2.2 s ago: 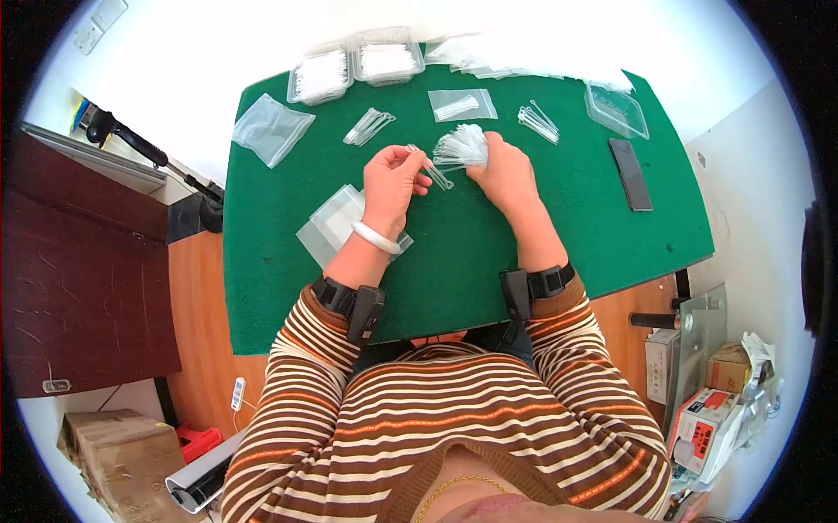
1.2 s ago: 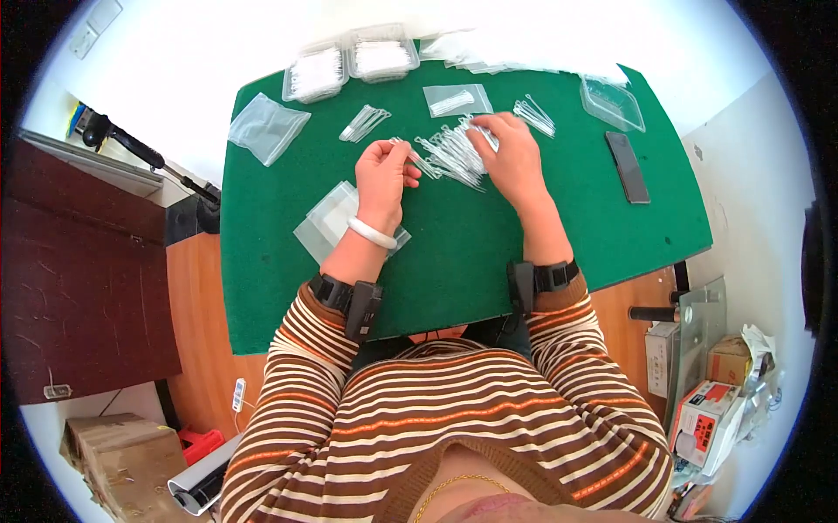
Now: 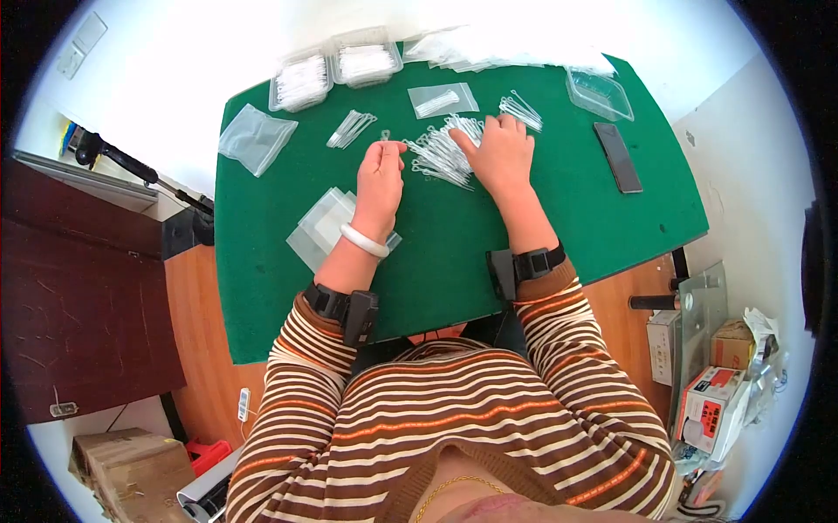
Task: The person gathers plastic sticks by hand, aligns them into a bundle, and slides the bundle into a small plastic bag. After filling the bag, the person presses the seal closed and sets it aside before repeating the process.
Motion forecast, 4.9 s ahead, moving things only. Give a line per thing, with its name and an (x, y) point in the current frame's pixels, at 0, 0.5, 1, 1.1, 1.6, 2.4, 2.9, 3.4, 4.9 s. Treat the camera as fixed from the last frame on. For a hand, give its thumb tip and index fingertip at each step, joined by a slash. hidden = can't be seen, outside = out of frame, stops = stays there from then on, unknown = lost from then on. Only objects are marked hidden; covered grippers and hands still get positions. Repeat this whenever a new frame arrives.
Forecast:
small bundle of clear plastic sticks: (386, 144) (366, 142) (369, 146) (378, 147) (382, 159) (401, 167) (407, 161) (394, 167) (387, 153)
large bunch of clear plastic sticks: (448, 149) (447, 139) (448, 137) (446, 136) (456, 136) (472, 135) stops
left hand: (389, 143)/(403, 150) (372, 142)/(386, 148) (377, 142)/(391, 148) (385, 144)/(399, 150) (391, 141)/(400, 144) (431, 165)/(428, 149) (435, 166)/(425, 145) (406, 145)/(413, 145) (389, 135)/(404, 132)
right hand: (462, 135)/(487, 133) (427, 177)/(443, 164) (441, 159)/(455, 161) (435, 156)/(448, 160) (409, 142)/(416, 143) (412, 143)/(406, 157) (412, 164)/(406, 151) (428, 133)/(428, 134) (402, 174)/(412, 169)

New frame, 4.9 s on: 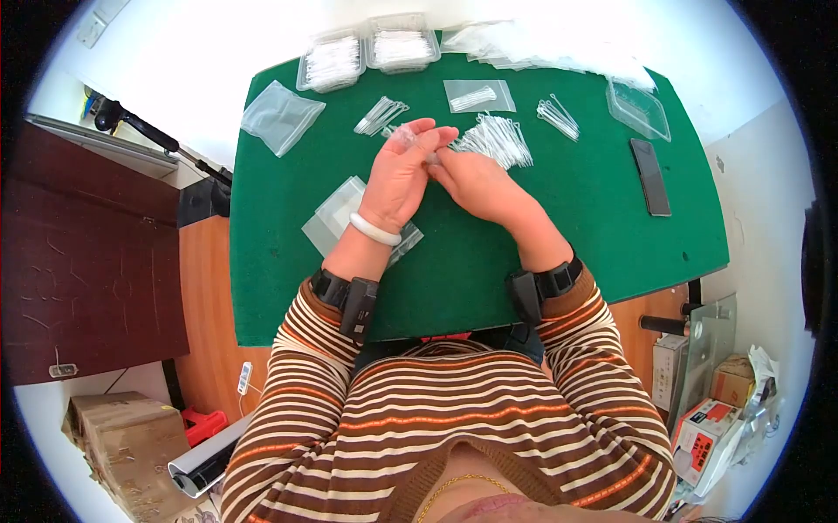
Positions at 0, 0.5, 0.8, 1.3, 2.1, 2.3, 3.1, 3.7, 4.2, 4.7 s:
small bundle of clear plastic sticks: (418, 146) (428, 138) (444, 151) (444, 149) (449, 140) (437, 150) (415, 149) (408, 148) stops
left hand: (422, 128)/(437, 126) (445, 141)/(451, 139) (451, 156)/(453, 147) (457, 161)/(454, 145) (454, 160)/(461, 170) (444, 169)/(450, 178) (418, 164)/(426, 170) (416, 164)/(422, 168) stops
right hand: (431, 170)/(442, 166) (467, 147)/(464, 143) (453, 157)/(447, 137) (440, 151)/(445, 140) (455, 137)/(450, 136) (451, 145)/(450, 149) (446, 143)/(444, 148) (452, 142)/(441, 141) (456, 136)/(446, 138) (460, 133)/(455, 141)

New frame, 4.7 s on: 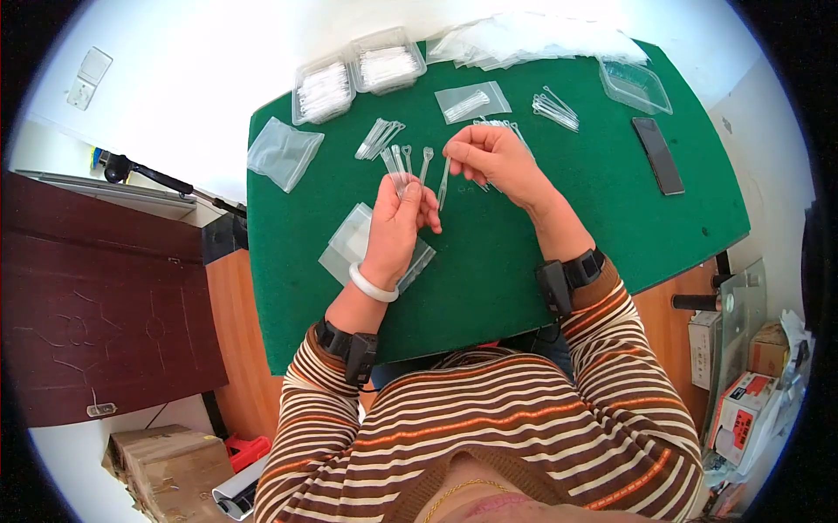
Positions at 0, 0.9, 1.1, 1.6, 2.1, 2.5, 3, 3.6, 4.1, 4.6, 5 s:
small bundle of clear plastic sticks: (403, 170) (409, 169) (411, 169) (423, 173) (423, 174) (421, 173) (415, 173) (432, 183) stops
left hand: (414, 183)/(421, 186) (421, 185)/(424, 185) (422, 185)/(426, 186) (433, 190)/(436, 193) (431, 188)/(437, 191) (426, 187)/(431, 188) (424, 184)/(427, 186) (442, 196)/(444, 201) (433, 189)/(439, 192) stops

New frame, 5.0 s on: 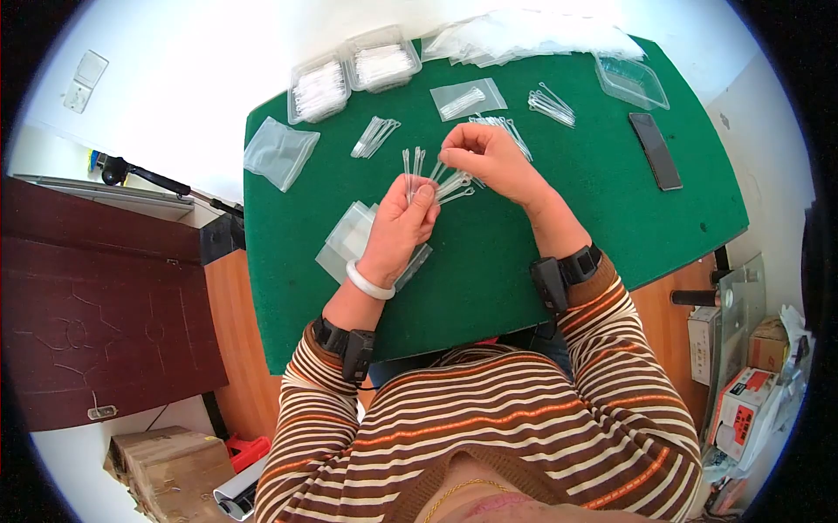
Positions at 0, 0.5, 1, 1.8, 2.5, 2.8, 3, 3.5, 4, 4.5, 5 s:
small bundle of clear plastic sticks: (427, 179) (431, 182) (438, 187) (471, 225) (419, 164) (427, 165) (431, 169) (415, 170) (410, 170) (430, 177) (413, 167)
left hand: (430, 188)/(436, 193) (435, 190)/(439, 195) (440, 193)/(440, 200) (457, 215)/(460, 223) (397, 175)/(407, 179) (420, 184)/(429, 187) (439, 193)/(443, 190) (427, 193)/(417, 180) (424, 191)/(418, 179) (431, 184)/(440, 185) (421, 180)/(425, 178)
right hand: (445, 158)/(443, 156) (444, 159)/(446, 162) (441, 161)/(444, 164) (451, 174)/(443, 176) (449, 165)/(441, 151) (426, 172)/(419, 167) (426, 173)/(421, 168) (413, 185)/(410, 176) (410, 182)/(405, 173) (425, 161)/(419, 166) (418, 167)/(412, 168)

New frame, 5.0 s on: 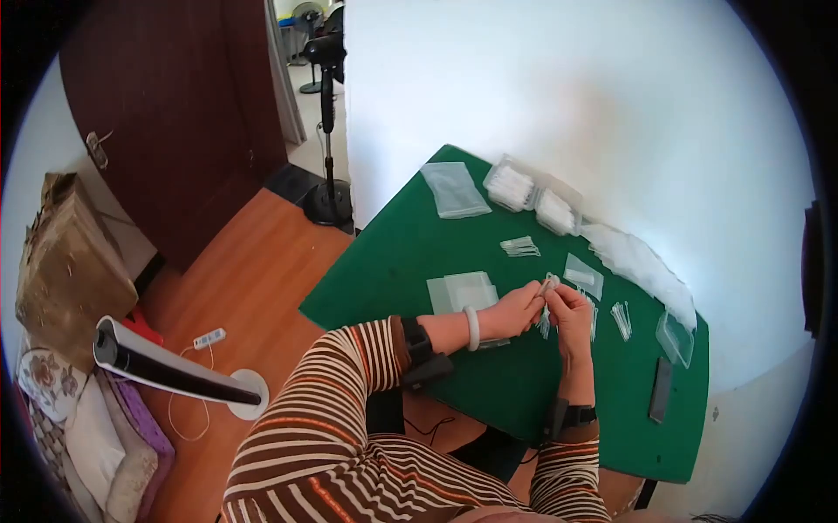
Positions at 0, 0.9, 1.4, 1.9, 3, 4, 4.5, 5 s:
left hand: (546, 296)/(545, 298) (544, 304)/(552, 301) (528, 296)/(555, 269) (547, 307)/(551, 311) (547, 308)/(545, 317) stops
right hand: (552, 287)/(545, 285) (548, 293)/(546, 288) (538, 297)/(538, 292) (555, 291)/(548, 292) (558, 290)/(552, 295) (573, 285)/(565, 290) stops

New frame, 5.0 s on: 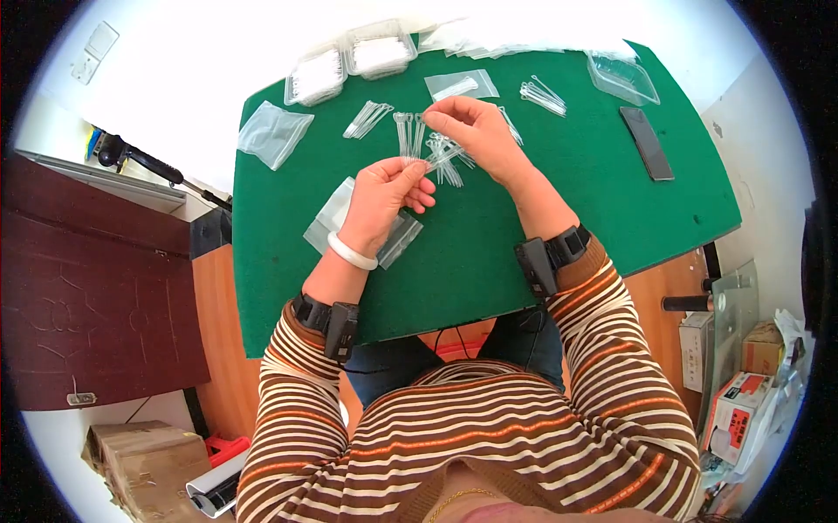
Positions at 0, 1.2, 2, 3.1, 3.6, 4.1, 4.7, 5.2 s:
small bundle of clear plastic sticks: (414, 141) (422, 145) (425, 144) (397, 123) (411, 144) (431, 142) (404, 139) (408, 137)
left hand: (420, 162)/(428, 172) (426, 167)/(434, 175) (425, 164)/(434, 174) (396, 147)/(411, 155) (410, 151)/(417, 164) (443, 169)/(441, 162) (360, 151)/(363, 131) (388, 152)/(392, 130)
right hand: (432, 119)/(431, 120) (431, 119)/(430, 121) (434, 119)/(437, 117) (443, 110)/(438, 117) (407, 129)/(406, 132) (420, 128)/(420, 140) (392, 144)/(402, 141) (398, 138)/(400, 140)

